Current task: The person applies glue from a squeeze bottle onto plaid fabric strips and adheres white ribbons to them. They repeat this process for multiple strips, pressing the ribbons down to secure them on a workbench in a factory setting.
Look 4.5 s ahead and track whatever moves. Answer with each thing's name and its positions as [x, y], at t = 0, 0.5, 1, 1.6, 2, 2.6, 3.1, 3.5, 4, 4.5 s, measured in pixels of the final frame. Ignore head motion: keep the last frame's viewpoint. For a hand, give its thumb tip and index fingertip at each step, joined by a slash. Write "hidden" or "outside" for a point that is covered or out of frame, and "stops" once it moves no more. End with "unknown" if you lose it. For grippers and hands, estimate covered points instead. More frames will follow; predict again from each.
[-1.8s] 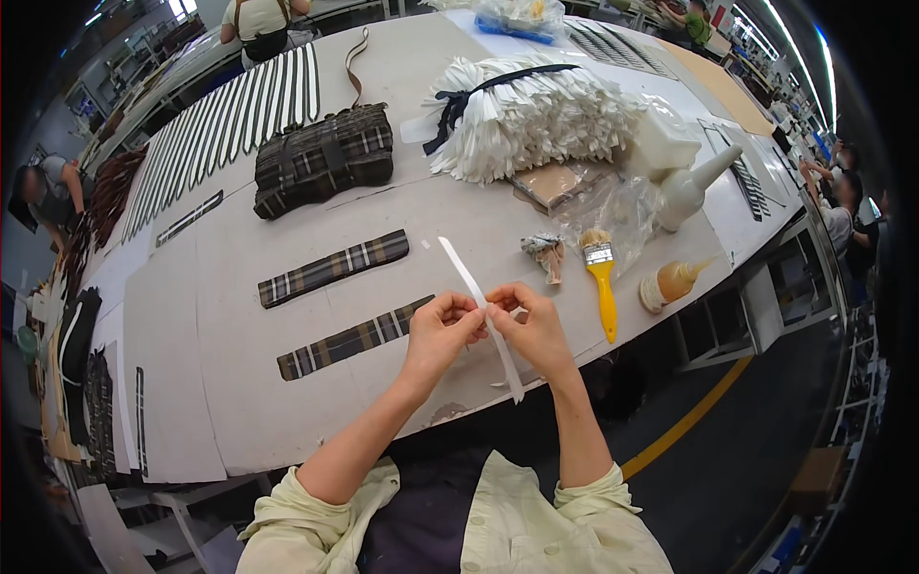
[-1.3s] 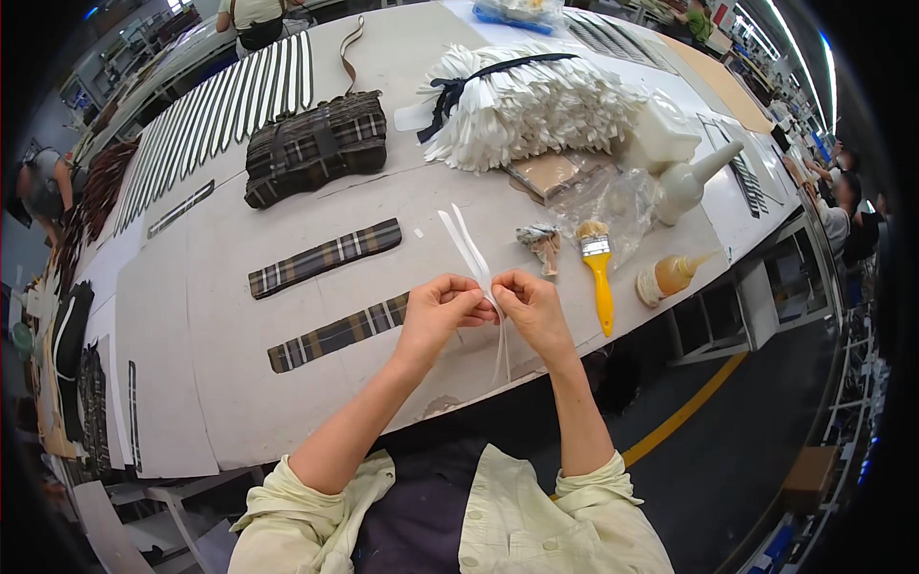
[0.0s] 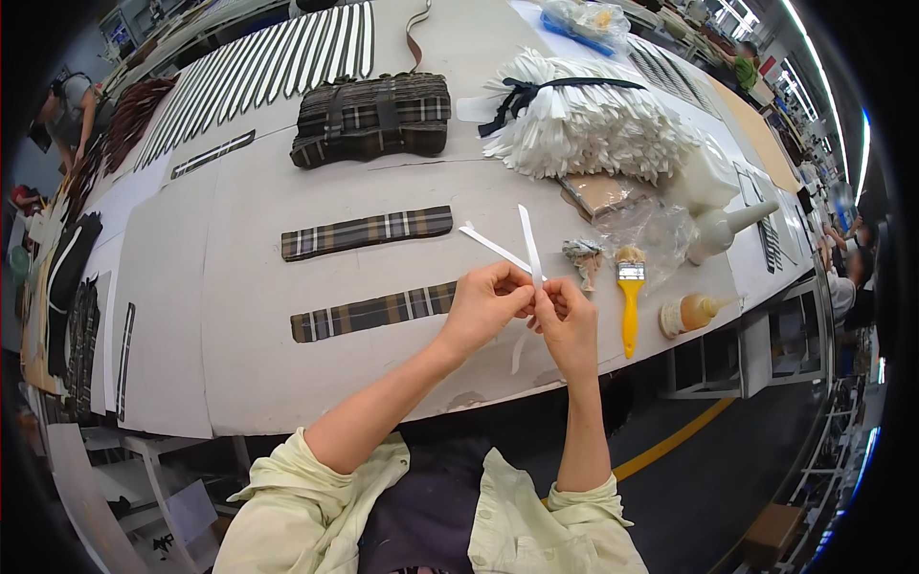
white ribbon: [537, 287] [402, 335] [383, 369] [381, 333] [384, 317] stops
white ribbon: [537, 293] [551, 288] [565, 283] stops
left hand: [529, 286]/[530, 289] [399, 336]/[401, 342] [347, 386]/[350, 385] [298, 346]/[299, 345] [303, 333]/[301, 338] [301, 332]/[301, 337] [305, 332]/[304, 337] [304, 331]/[302, 333] [302, 330]/[300, 334] [283, 322]/[280, 316]
right hand: [541, 289]/[537, 292] [578, 265]/[580, 261] [423, 342]/[412, 343] [474, 307]/[470, 311] [474, 293]/[480, 292] [471, 293]/[475, 293] stops

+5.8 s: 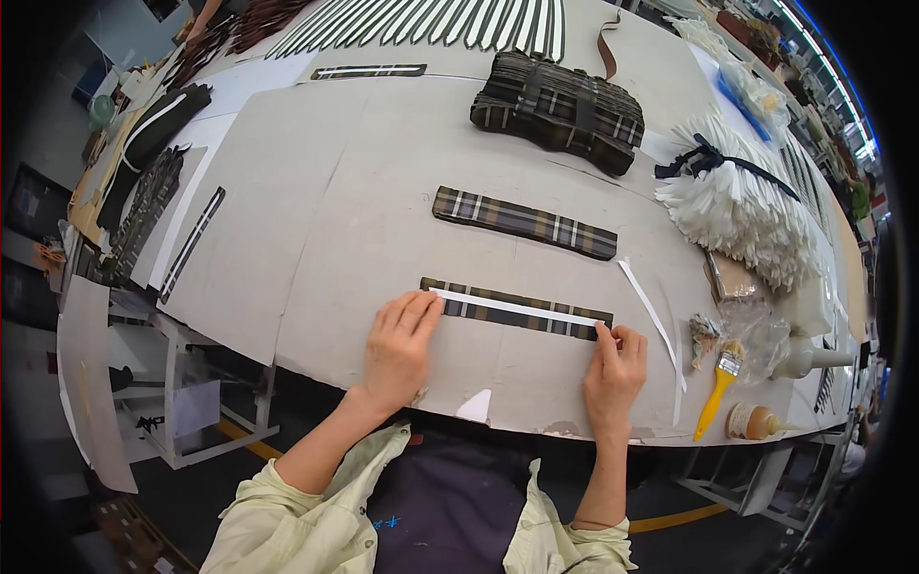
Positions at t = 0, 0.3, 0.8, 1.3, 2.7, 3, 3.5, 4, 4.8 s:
plaid fabric strip: [518, 311] [518, 310] [516, 312] [384, 140] [367, 82] stops
plaid fabric strip: [527, 221] [527, 221] [527, 221] [527, 221] [527, 221] [527, 221] [527, 221] [534, 227] [597, 303]
white ribbon: [517, 309] [518, 307] [516, 310] [384, 140] [367, 81] stops
left hand: [423, 330]/[437, 301] [421, 302]/[412, 293] [421, 298]/[414, 296] [308, 145]/[302, 141] [313, 87]/[305, 83] [314, 88]/[308, 87] [281, 95]/[277, 98] [399, 179]/[406, 188] [554, 288]/[548, 246]
right hand: [605, 346]/[605, 326] [623, 323]/[627, 312] [610, 323]/[617, 321] [484, 140]/[490, 135] [432, 77]/[434, 74] [438, 67]/[433, 65] [446, 94]/[438, 83] [476, 215]/[479, 209] [562, 289]/[570, 280]

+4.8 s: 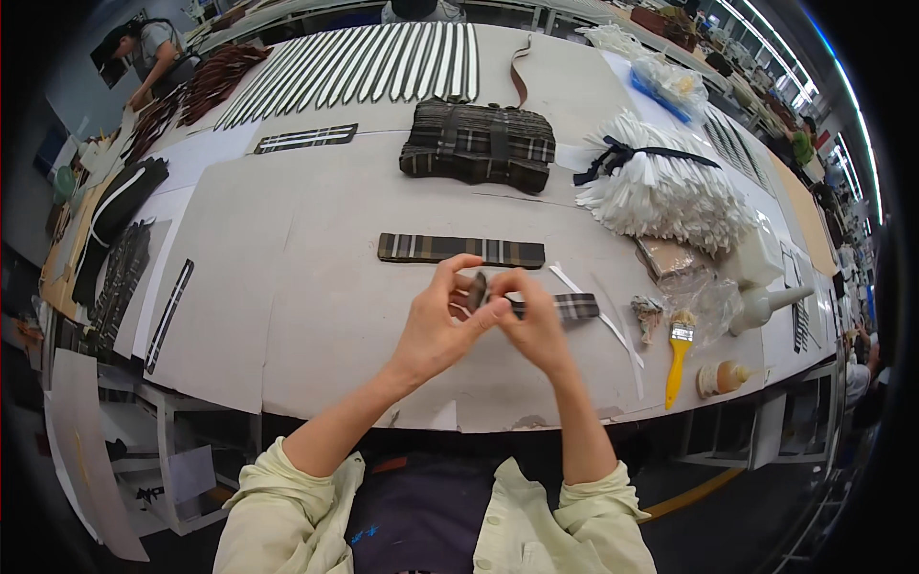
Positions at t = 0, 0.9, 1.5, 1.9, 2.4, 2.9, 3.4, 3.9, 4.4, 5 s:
plaid fabric strip: [531, 306] [453, 349] stops
amber glue squeeze bottle: [724, 377] [727, 376] [497, 374] [428, 394] [390, 415] [436, 421] [507, 424] [532, 418] [798, 376] [739, 377]
left hand: [486, 299]/[475, 266] [370, 342]/[365, 324] [355, 369]/[356, 353] [365, 375]/[365, 354] [365, 375]/[365, 354] [363, 375]/[363, 354] [363, 376]/[360, 354] [358, 373]/[358, 352] [350, 371]/[352, 354] [327, 358]/[321, 346]
right hand: [497, 300]/[502, 291] [731, 388]/[728, 362] [485, 394]/[519, 340] [399, 406]/[438, 358] [372, 440]/[398, 392] [408, 441]/[447, 403] [481, 428]/[526, 407] [519, 421]/[540, 410] [798, 379]/[804, 360] [635, 333]/[638, 328]

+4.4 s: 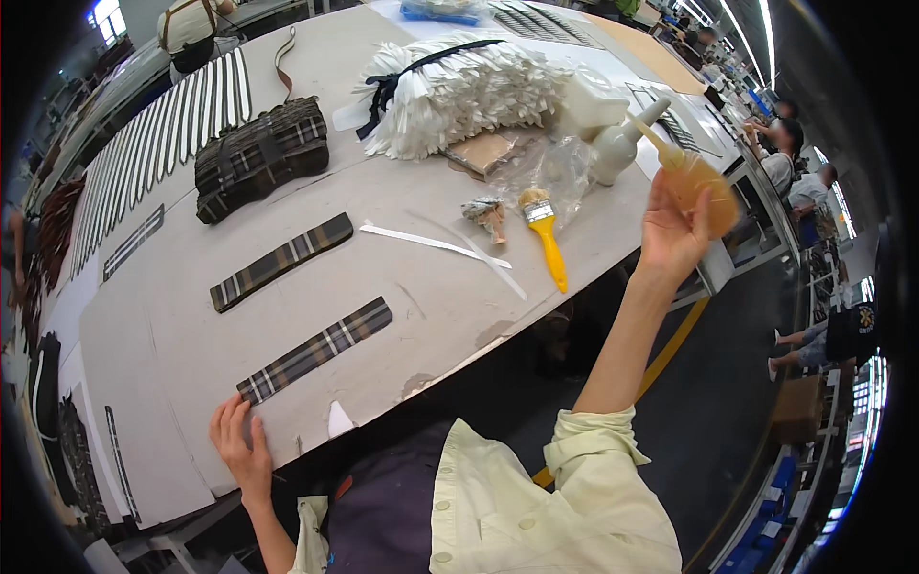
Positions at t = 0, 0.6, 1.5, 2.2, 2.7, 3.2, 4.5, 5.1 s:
white ribbon: [478, 251] [482, 253] [333, 401] [324, 384] [321, 359] [317, 358] stops
amber glue squeeze bottle: [698, 191] [633, 225] stops
left hand: [252, 422]/[245, 406] [222, 422]/[212, 414] [331, 400]/[366, 416] [255, 413]/[255, 409] [255, 396]/[254, 399] [252, 394]/[253, 397] [250, 392]/[242, 395] [313, 372]/[311, 356]
right hand: [697, 193]/[694, 172] [483, 242]/[487, 235] [377, 387]/[376, 387] [391, 333]/[391, 335] [393, 309]/[398, 310] [389, 311]/[392, 310] [390, 311]/[395, 310] [382, 310]/[389, 310]

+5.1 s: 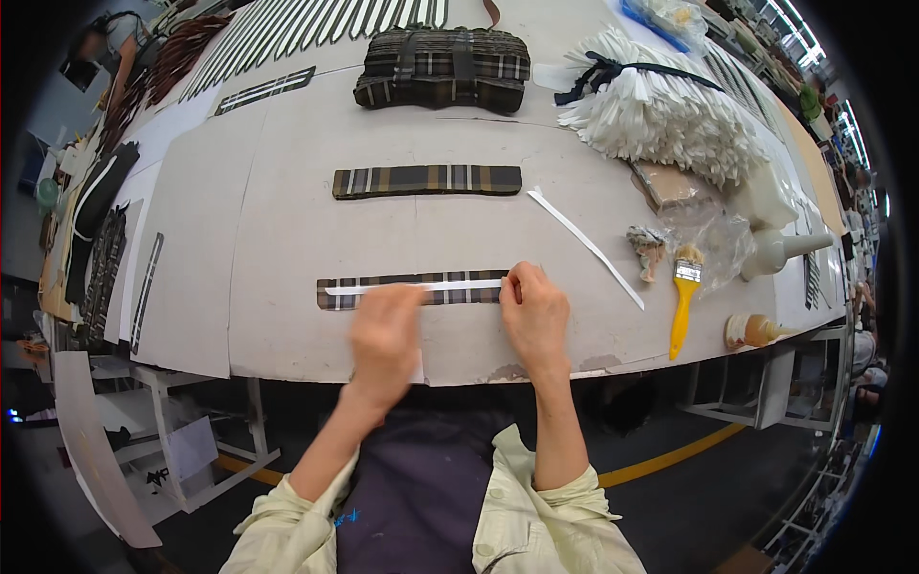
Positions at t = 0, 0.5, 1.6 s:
left hand: [411, 309]/[418, 292] [471, 323]/[483, 290] [338, 330]/[342, 301]
right hand: [509, 281]/[515, 285] [512, 306]/[506, 282] [380, 315]/[358, 294]

